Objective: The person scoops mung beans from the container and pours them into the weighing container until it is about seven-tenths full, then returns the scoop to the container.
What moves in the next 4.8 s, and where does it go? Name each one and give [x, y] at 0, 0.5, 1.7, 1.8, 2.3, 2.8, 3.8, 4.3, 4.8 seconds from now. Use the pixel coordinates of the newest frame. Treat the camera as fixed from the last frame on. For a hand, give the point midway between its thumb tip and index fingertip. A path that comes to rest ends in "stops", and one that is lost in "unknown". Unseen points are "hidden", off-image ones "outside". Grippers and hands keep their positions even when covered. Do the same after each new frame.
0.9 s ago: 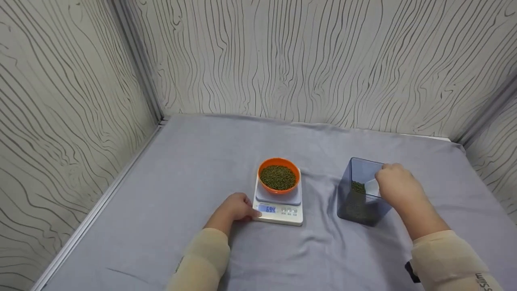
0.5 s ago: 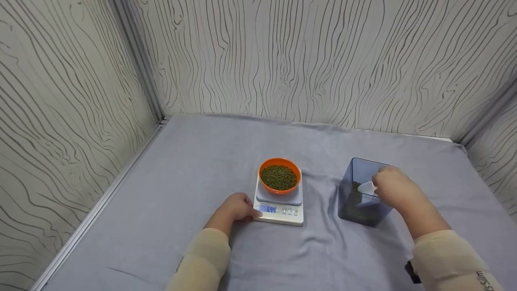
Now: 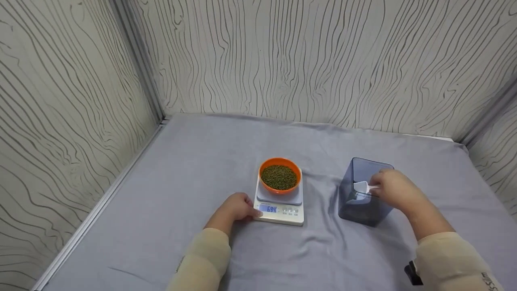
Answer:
white plastic scoop: [364, 188] [366, 186] [380, 185] [380, 185] [385, 185] [377, 177] [307, 169] [300, 164] [298, 166]
right hand: [376, 196] [381, 194] [401, 197] [403, 197] [409, 200] [399, 191] [325, 177] [318, 173] [317, 170]

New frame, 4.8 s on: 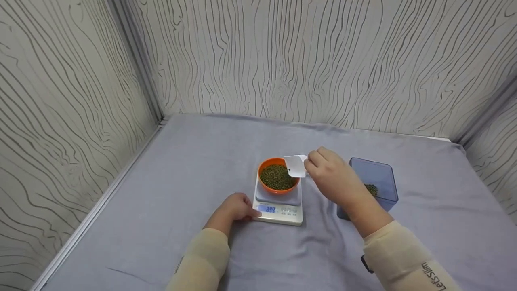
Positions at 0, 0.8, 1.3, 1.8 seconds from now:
white plastic scoop: [297, 166] [296, 171] [313, 162] hidden
right hand: [316, 170] [314, 179] [334, 169] unknown

